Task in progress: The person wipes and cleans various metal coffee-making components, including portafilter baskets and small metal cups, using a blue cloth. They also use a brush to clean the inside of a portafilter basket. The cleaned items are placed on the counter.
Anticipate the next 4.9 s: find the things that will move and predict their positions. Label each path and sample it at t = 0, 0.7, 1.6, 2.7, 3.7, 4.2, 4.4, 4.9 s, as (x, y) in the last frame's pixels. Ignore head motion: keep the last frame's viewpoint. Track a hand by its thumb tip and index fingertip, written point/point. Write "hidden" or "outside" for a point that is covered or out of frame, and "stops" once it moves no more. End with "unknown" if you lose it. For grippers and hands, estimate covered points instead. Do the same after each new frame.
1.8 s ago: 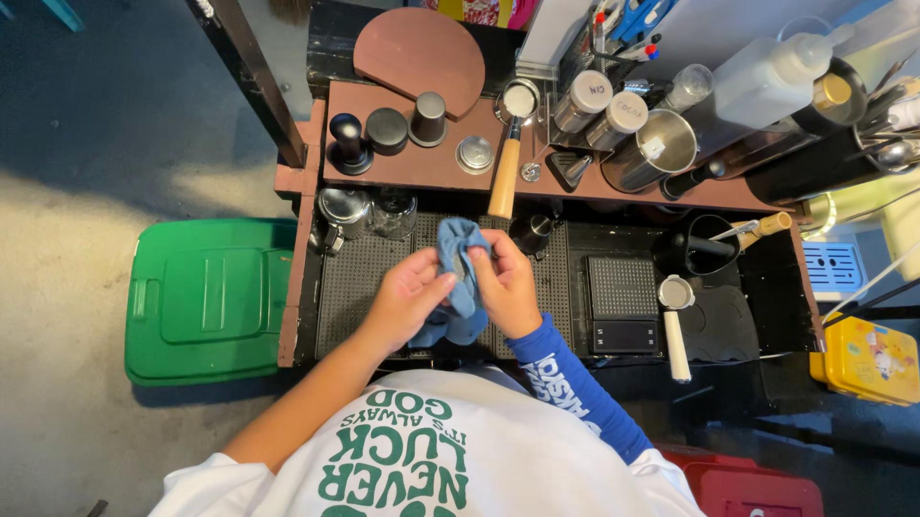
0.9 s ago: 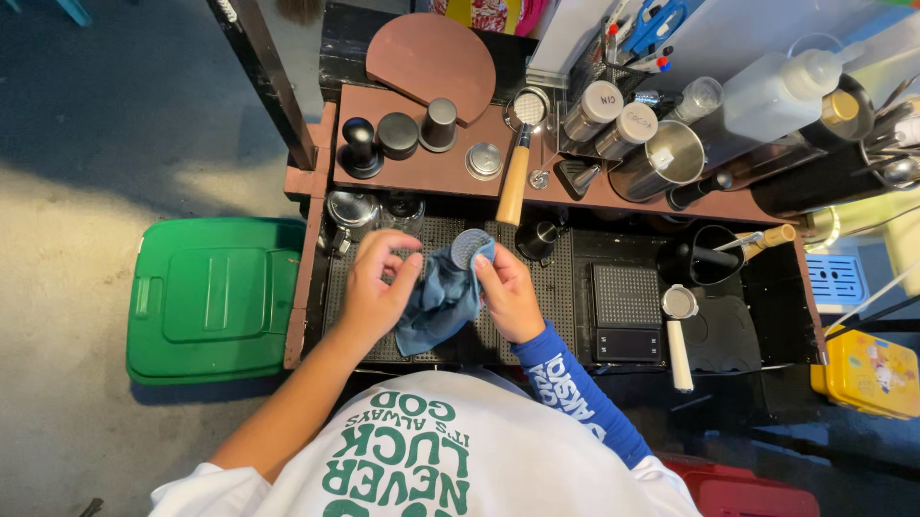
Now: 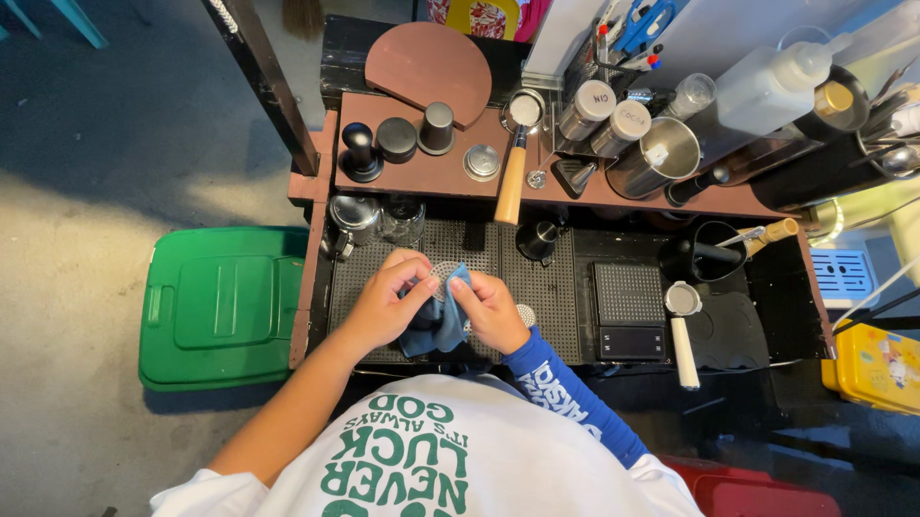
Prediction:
round perforated metal puck screen: (444, 279) (441, 284) (445, 274) (441, 269) (434, 312) stops
left hand: (435, 285)/(429, 289) (430, 289)/(422, 290) (430, 284)/(422, 277) (425, 281)/(426, 255) (421, 307)/(435, 291) stops
right hand: (453, 285)/(446, 297) (462, 283)/(457, 292) (463, 274)/(454, 270) (443, 289)/(431, 280) (449, 293)/(443, 295) stops

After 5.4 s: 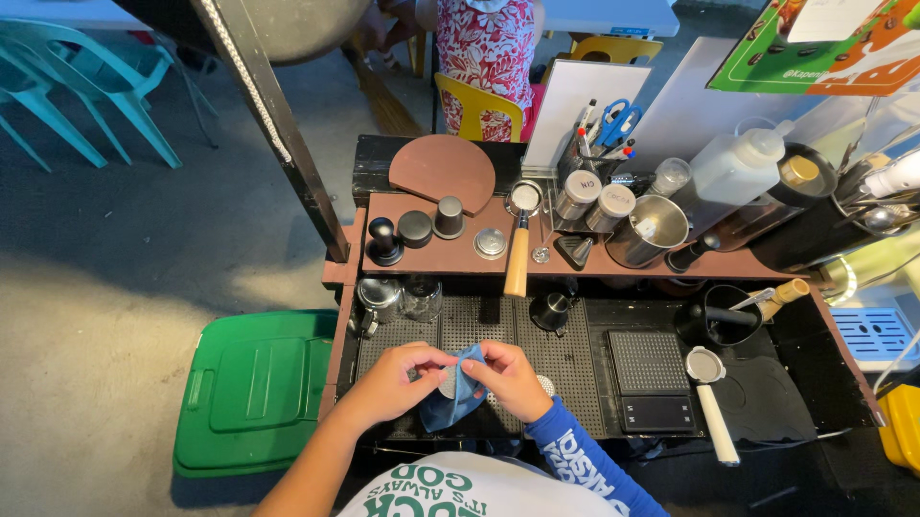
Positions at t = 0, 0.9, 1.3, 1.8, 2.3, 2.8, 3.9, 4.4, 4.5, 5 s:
blue cloth: (451, 395) (447, 394) (447, 394) (447, 394) (456, 368) (452, 369) (451, 367) (455, 378) (454, 376) (450, 369)
round perforated metal puck screen: (450, 381) (454, 338) (461, 345) (484, 362) (638, 345) (641, 358) stops
round perforated metal puck screen: (545, 385) (545, 385) (545, 385) (545, 385) (545, 385) (545, 385) (545, 385) (540, 382) (538, 377) (523, 360)
left hand: (441, 378)/(456, 362) (437, 345)/(437, 335) (445, 351)/(444, 343) (460, 365)/(459, 356) (440, 355)/(435, 328) (433, 339)/(429, 332) (426, 333)/(414, 340) (434, 362)/(422, 356) (433, 367)/(419, 364) (431, 330)/(444, 324)
right hand: (467, 365)/(463, 367) (468, 362)/(464, 344) (468, 365)/(472, 331) (479, 383)/(483, 342) (621, 350)/(648, 333) (524, 414)/(532, 381) (537, 403)/(547, 375) (539, 400)/(551, 377) (539, 400)/(548, 375) (524, 385)/(536, 351)

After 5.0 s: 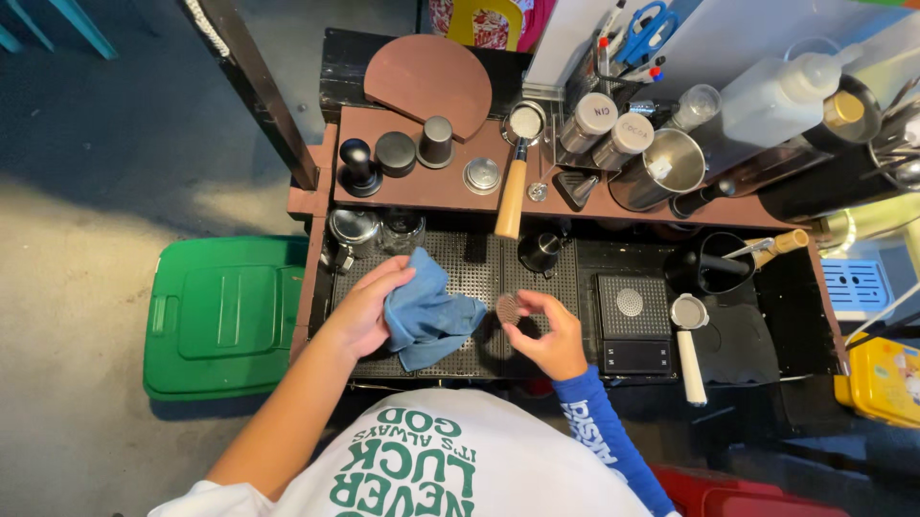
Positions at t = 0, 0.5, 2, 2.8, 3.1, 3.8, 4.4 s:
blue cloth: (428, 314) (432, 322) (453, 325) (451, 335) (445, 346) (440, 332) (446, 337)
round perforated metal puck screen: (509, 307) (452, 280) (451, 272) hidden hidden hidden hidden
left hand: (408, 271)/(422, 264) (429, 279)/(442, 264) (437, 271)/(440, 279) (453, 287)/(449, 304) (448, 309)/(447, 304) (427, 286)/(426, 285) (442, 296)/(446, 307)
right hand: (506, 328)/(521, 293) (448, 299)/(467, 255) (486, 288)/(472, 271) (472, 294)/(471, 298) (465, 313)/(468, 316) (456, 303)/(455, 303) (464, 298)/(459, 301)

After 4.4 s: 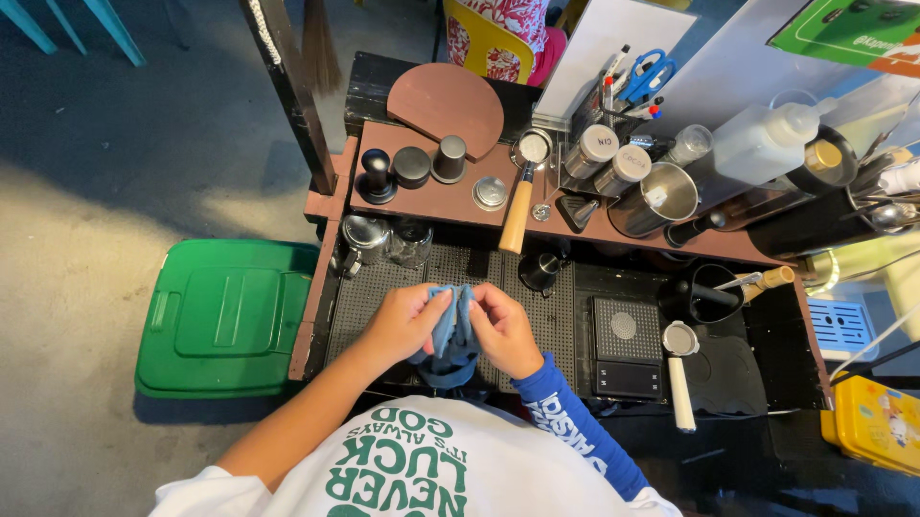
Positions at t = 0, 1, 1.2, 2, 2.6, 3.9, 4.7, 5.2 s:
blue cloth: (450, 337) (457, 324) (453, 327) (453, 328) (450, 328) (462, 313) (456, 323) (456, 327)
round perforated metal puck screen: hidden (461, 282) (461, 282) (454, 285) hidden hidden (481, 280) (465, 293)
left hand: (448, 300)/(450, 312) (457, 301)/(465, 282) (457, 296)/(459, 292) (456, 301)/(455, 284) (456, 289)/(446, 302) (465, 289)/(463, 276) (433, 288)/(426, 254) (451, 290)/(448, 292)
right hand: (469, 304)/(463, 307) (485, 288)/(479, 290) (479, 295)/(476, 292) (475, 301)/(470, 306) (466, 307)/(463, 300) (485, 280)/(480, 273) (493, 278)/(488, 274) (494, 282)/(480, 270)

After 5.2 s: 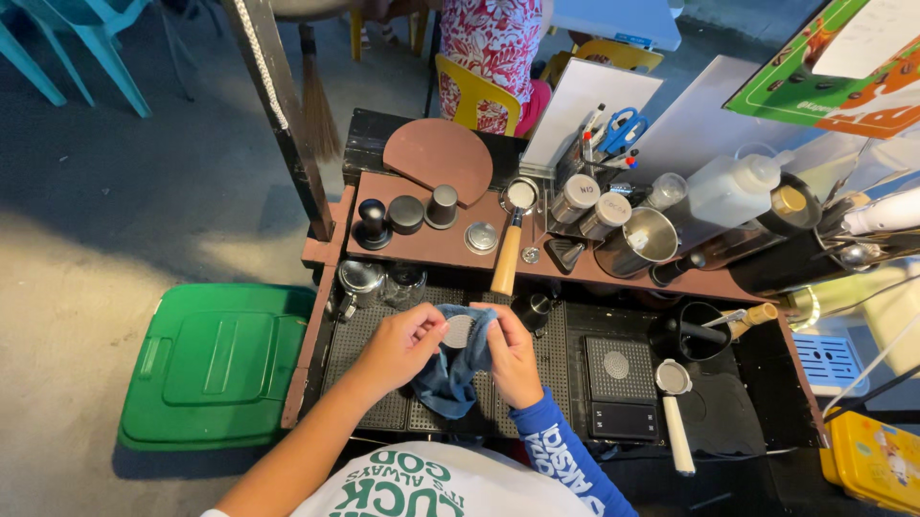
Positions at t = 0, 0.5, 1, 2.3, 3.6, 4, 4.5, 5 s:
round perforated metal puck screen: (459, 332) (447, 351) (442, 351) (450, 307) (454, 345) (538, 351) (608, 363) (609, 364)
left hand: (445, 330)/(442, 331) (448, 344)/(440, 340) (440, 344)/(437, 342) (441, 313)/(436, 313) (442, 341)/(436, 345) (448, 344)/(454, 342) (445, 346)/(450, 346) (437, 347)/(443, 346)
right hand: (487, 321)/(473, 310) (454, 345)/(452, 341) (451, 343)/(453, 341) (451, 323)/(455, 304) (454, 370)/(475, 323) (528, 362)/(550, 340) (595, 367)/(631, 351) (600, 367)/(626, 349)

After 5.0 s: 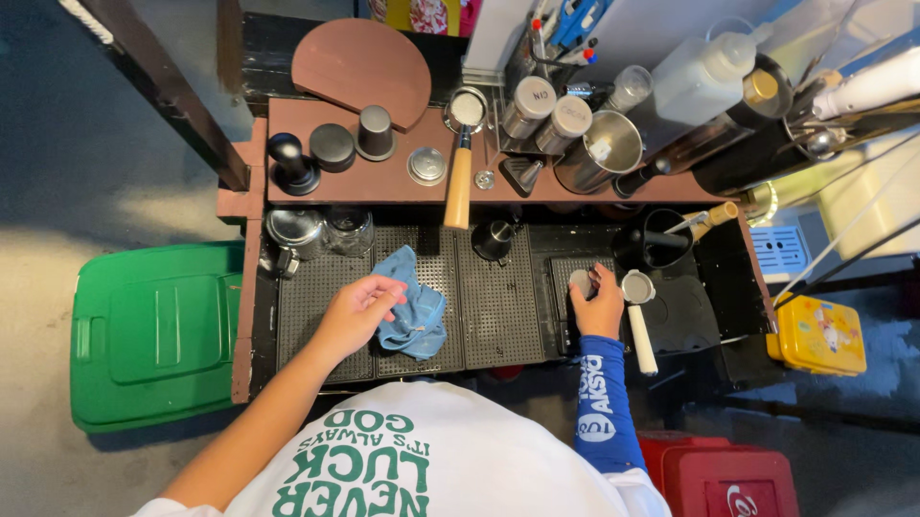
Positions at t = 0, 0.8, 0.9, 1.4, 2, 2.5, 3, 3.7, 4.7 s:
round perforated metal puck screen: hidden (580, 286) (579, 286) (581, 285) (450, 316) (425, 330) (415, 315) (410, 306) (388, 307)
round perforated metal puck screen: (581, 283) (580, 285) (579, 286) (582, 284) (451, 315) (427, 327) (418, 312) (413, 306) (392, 305)
left hand: (397, 295)/(404, 291) (395, 296)/(402, 292) (395, 297)/(403, 292) (395, 297)/(403, 293) (417, 308)/(423, 308) (416, 311)/(426, 317) (405, 303)/(417, 307) (402, 297)/(412, 301) (381, 295)/(395, 299)
right hand: (572, 287)/(597, 266) (572, 287)/(591, 274) (570, 287)/(591, 276) (571, 287)/(592, 278) (463, 298)/(462, 295) (445, 295)/(437, 294) (508, 191)/(545, 167) (504, 197)/(537, 171) (454, 232)/(447, 231)

